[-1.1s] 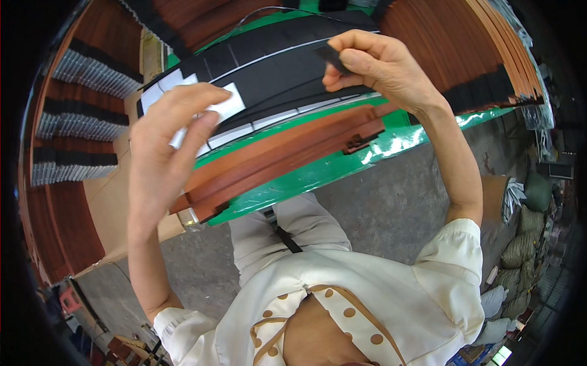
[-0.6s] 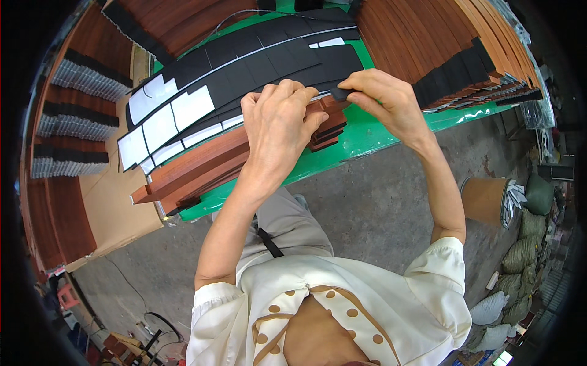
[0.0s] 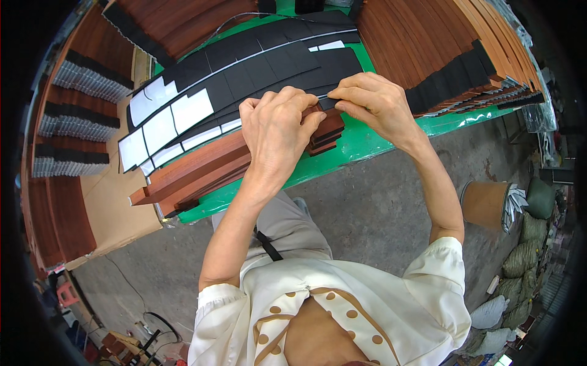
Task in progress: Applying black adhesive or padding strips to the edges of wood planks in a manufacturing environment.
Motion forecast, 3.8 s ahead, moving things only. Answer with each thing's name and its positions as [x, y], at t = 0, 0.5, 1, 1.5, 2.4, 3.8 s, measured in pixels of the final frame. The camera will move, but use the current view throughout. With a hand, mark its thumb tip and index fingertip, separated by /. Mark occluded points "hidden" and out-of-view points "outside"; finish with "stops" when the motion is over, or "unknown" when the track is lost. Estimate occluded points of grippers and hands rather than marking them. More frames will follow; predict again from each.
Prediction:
wood plank with metal end: [229, 149] [230, 150] [232, 150] [227, 151] [230, 143] [241, 151]
left hand: [321, 116]/[312, 104] [320, 116]/[312, 104] [321, 114]/[315, 102] [319, 119]/[325, 101] [135, 211]/[119, 201] [140, 170]/[140, 146]
right hand: [340, 107]/[337, 95] [340, 108]/[336, 95] [350, 104]/[346, 90] [351, 101]/[346, 89] [360, 97]/[351, 77] [233, 67]/[218, 54]

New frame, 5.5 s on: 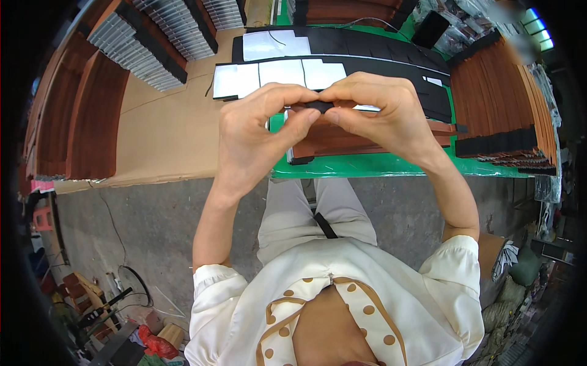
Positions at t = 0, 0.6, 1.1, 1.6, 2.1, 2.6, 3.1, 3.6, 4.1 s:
black adhesive pad: [318, 105] [320, 121] [315, 121] [315, 122] [316, 122] [290, 129] hidden hidden hidden
wood plank with metal end: [371, 134] [386, 130] [385, 130] [386, 131] [372, 126] [366, 120] [364, 122] [357, 139] [361, 133]
left hand: [309, 112]/[310, 94] [308, 135]/[302, 116] unknown
right hand: [331, 111]/[324, 94] [331, 129]/[327, 112] [328, 128]/[324, 114] [327, 130]/[324, 115] [420, 109]/[416, 96] [459, 124]/[454, 122] [457, 142]/[452, 132] [448, 125]/[422, 133] [460, 141]/[442, 133]

